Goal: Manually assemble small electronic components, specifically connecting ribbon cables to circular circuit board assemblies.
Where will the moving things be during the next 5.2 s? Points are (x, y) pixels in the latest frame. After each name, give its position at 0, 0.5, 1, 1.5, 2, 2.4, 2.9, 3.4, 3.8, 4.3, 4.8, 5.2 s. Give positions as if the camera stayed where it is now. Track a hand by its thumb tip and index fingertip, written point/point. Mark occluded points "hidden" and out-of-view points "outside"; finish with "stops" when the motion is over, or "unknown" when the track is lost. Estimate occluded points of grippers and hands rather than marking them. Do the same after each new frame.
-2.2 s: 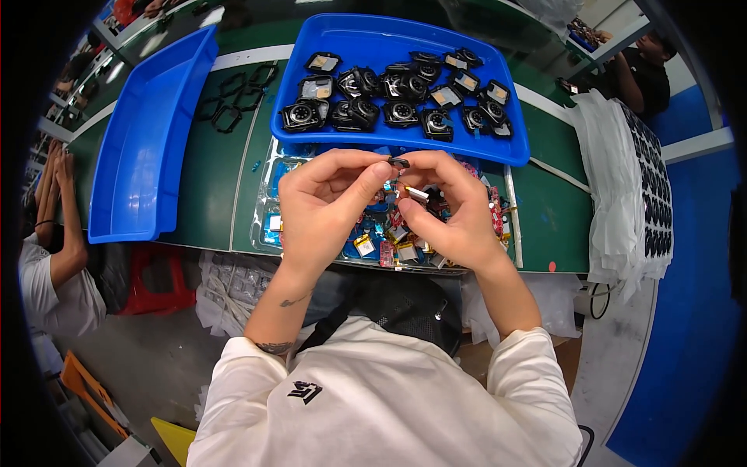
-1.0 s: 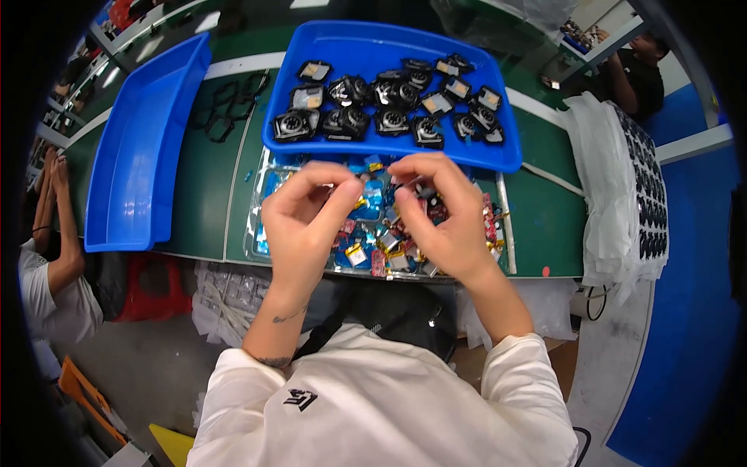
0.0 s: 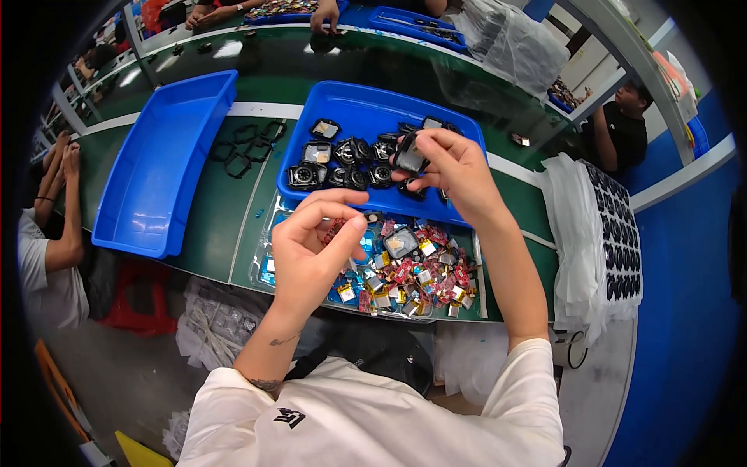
red circuit board with battery: (334, 229) (333, 219) (335, 213) (354, 220) (369, 211) (358, 205) (333, 106) (299, 73) stops
black plastic camera housing: (410, 156) (371, 199) (364, 197) (363, 197) (385, 198) (373, 201) (338, 100) (293, 73) stops
black housing with gray screen: (400, 243) (400, 243) (400, 243) (400, 243) (400, 243) (400, 243) (400, 243) (400, 243) (400, 243) (399, 240) (442, 193) (443, 204)
left hand: (360, 223)/(363, 219) (359, 205)/(359, 204) (351, 198)/(353, 199) (366, 221)/(359, 202) (360, 229)/(356, 215) (350, 220)/(349, 210) (325, 101)/(324, 99) (288, 68)/(278, 67) (360, 144)/(348, 145) (385, 235)/(382, 226) (411, 202)/(412, 189) (412, 179)/(407, 173)
right hand: (421, 136)/(403, 139) (375, 194)/(374, 174) (368, 204)/(363, 180) (377, 197)/(373, 179) (382, 195)/(390, 178) (372, 207)/(387, 192) (406, 185)/(392, 164) (430, 212)/(434, 206) (454, 193)/(449, 194) (436, 210)/(438, 208) (445, 196)/(446, 183) (441, 202)/(451, 186)

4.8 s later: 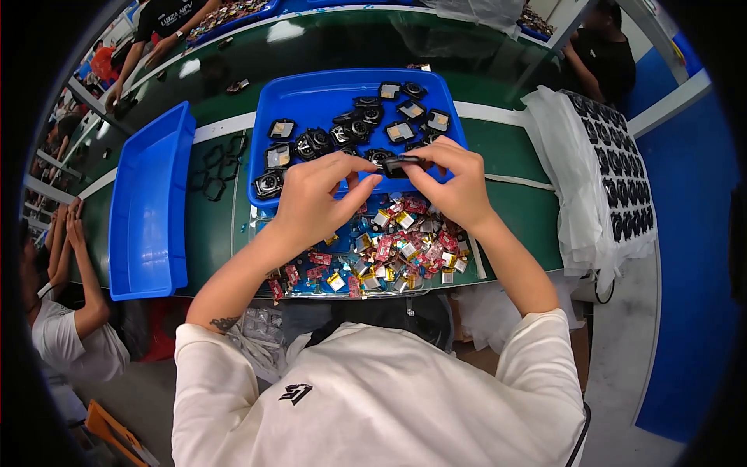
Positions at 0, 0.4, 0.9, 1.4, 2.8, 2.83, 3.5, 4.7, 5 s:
red circuit board with battery: hidden hidden (384, 170) (333, 89) (338, 110) (330, 108) (294, 85) (305, 90) (305, 85)
black plastic camera housing: hidden hidden hidden hidden hidden hidden (395, 123) (360, 111) (359, 106)
left hand: (374, 181)/(371, 169) (371, 157)/(365, 152) (371, 161)/(384, 145) (351, 129)/(344, 104) (399, 121)/(398, 127) (395, 119)/(395, 126) (355, 106)/(354, 110) (343, 109)/(339, 105) (341, 104)/(337, 103)
right hand: (411, 164)/(408, 152) (410, 171)/(417, 151) (394, 196)/(403, 178) (376, 125)/(383, 120) (423, 110)/(436, 124) (419, 109)/(431, 123) (409, 109)/(401, 90) (348, 120)/(337, 98) (348, 118)/(341, 98)

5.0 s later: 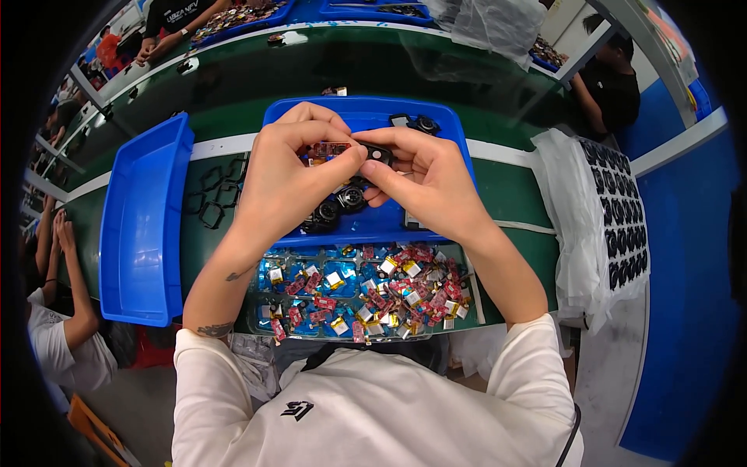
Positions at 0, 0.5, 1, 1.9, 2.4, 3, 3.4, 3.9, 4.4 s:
red circuit board with battery: (330, 151) (367, 137) (380, 145) (464, 98) (454, 103) (433, 116) stops
black plastic camera housing: (375, 155) (391, 145) (400, 138) (469, 95) hidden hidden hidden hidden hidden
red circuit board with battery: hidden hidden hidden hidden hidden (333, 224) (376, 175) (381, 163) (380, 169)
left hand: (357, 153)/(351, 149) (366, 152)/(365, 138) (375, 159)/(377, 154) (320, 101)/(315, 114) (343, 114)/(348, 124) (361, 154)/(364, 153) (366, 166)/(364, 165) (372, 161)/(360, 149) (371, 175)/(360, 167)
right hand: (363, 169)/(355, 142) (395, 138)/(379, 119) (402, 140)/(391, 120) (467, 90)/(466, 89) (401, 129)/(388, 122) (350, 230)/(345, 216) (397, 177)/(396, 163) (404, 170)/(402, 154) (412, 161)/(408, 133)

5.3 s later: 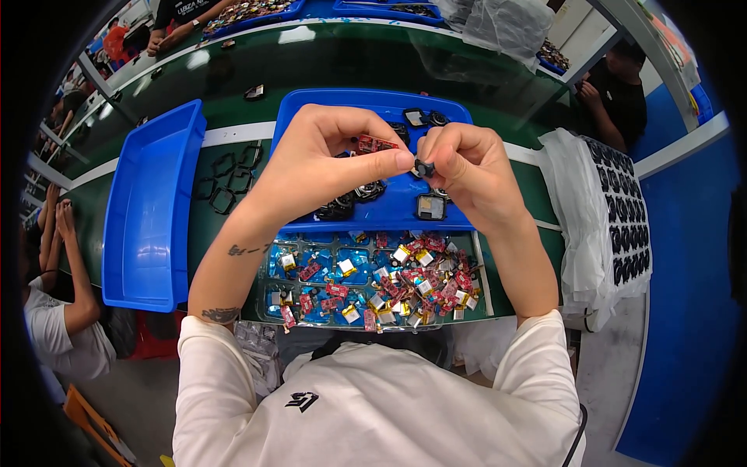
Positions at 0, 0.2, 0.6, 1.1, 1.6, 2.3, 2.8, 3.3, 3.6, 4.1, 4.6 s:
red circuit board with battery: (376, 145) (375, 143) (375, 128) (300, 92) (304, 91) (341, 121) (352, 119) (369, 123) (390, 115) (396, 117) (439, 85)
black plastic camera housing: hidden hidden hidden hidden hidden (394, 132) (385, 123) (392, 123) (408, 114) (411, 115) (448, 85)
black plastic camera housing: hidden hidden hidden (330, 204) (349, 191) (331, 205) stops
left hand: (407, 162)/(401, 157) (410, 151)/(404, 151) (399, 127)/(398, 131) (346, 85)/(344, 79) (343, 90)/(338, 86) (372, 115)/(367, 118) (368, 119)/(365, 123) (384, 118)/(383, 119) (387, 125)/(382, 124) (394, 121)/(389, 122) (364, 79)/(355, 95)
right hand: (439, 152)/(432, 165) (435, 124)/(423, 134) (397, 169)/(392, 147) (362, 191)/(345, 165) (350, 203)/(350, 181) (396, 120)/(391, 108) (386, 124)/(389, 100) (398, 117)/(402, 104) (417, 107)/(423, 96) (413, 116)/(425, 104) (449, 78)/(444, 68)

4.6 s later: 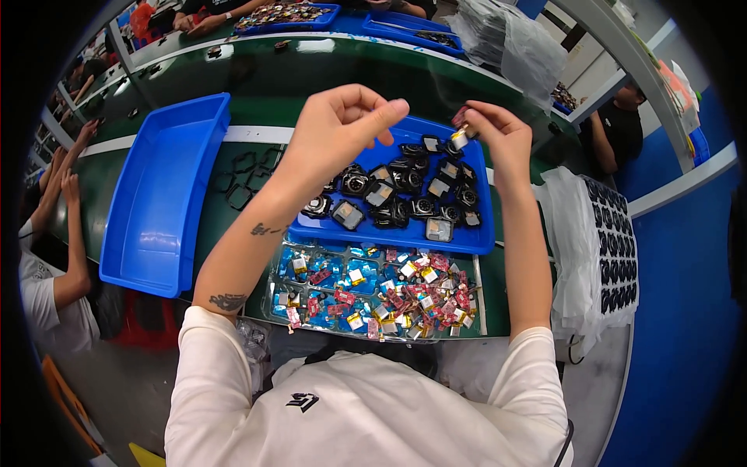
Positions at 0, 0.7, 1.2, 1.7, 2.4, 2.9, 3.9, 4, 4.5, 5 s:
red circuit board with battery: (461, 119) (484, 153) (484, 153) (484, 153) hidden hidden hidden hidden hidden hidden
black plastic camera housing: (469, 120) (485, 157) (485, 157) (485, 157) hidden hidden hidden hidden hidden hidden
red circuit board with battery: (319, 276) (319, 276) (324, 261) (412, 178) (409, 161) (415, 173) (390, 143) (389, 146) (382, 139) (383, 152)
black plastic camera housing: hidden hidden hidden hidden hidden hidden (447, 190) (442, 189) (418, 187) (429, 158)
left hand: (404, 107)/(391, 119) (385, 90)/(394, 109) (411, 123)/(408, 125) (408, 180)/(394, 164) (402, 167)/(403, 147) (419, 169)/(422, 163) (420, 154)/(415, 156) (419, 154)/(414, 155) (412, 146)/(407, 147) (407, 150)/(398, 154)
right hand: (470, 113)/(467, 104) (381, 210)/(379, 199) (340, 261)/(337, 255) (426, 178)/(417, 165) (433, 182)/(442, 164) (434, 181)/(440, 169) (445, 158)/(446, 142) (429, 181)/(432, 159) (420, 182)/(420, 166) (419, 164)/(420, 142)

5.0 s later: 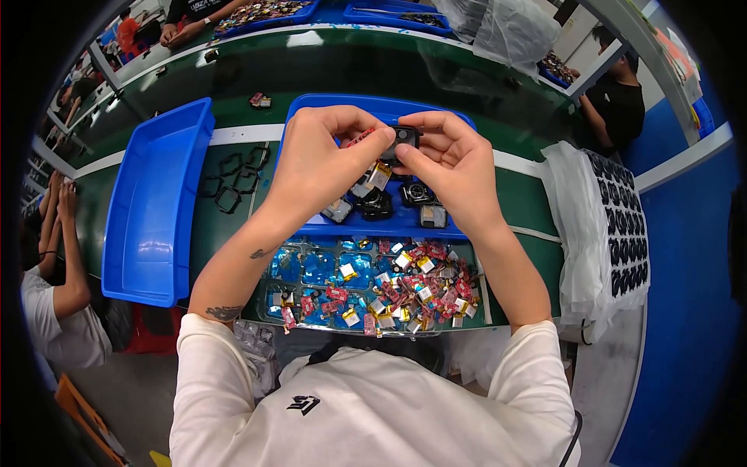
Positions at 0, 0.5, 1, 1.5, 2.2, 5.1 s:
red circuit board with battery: (360, 139) (368, 145) (408, 149) (415, 141) (423, 150) hidden
black plastic camera housing: (402, 140) (400, 148) (418, 140) (433, 136) (416, 142) hidden
left hand: (386, 134)/(378, 139) (392, 138)/(385, 143) (406, 141)/(403, 142) (412, 148)/(409, 155) (417, 157)/(401, 152) (395, 181)/(404, 129)
right hand: (400, 147)/(400, 124) (408, 144)/(406, 128) (426, 132)/(425, 120) (428, 133)/(439, 122) (436, 150)/(435, 136) (407, 162)/(404, 148)

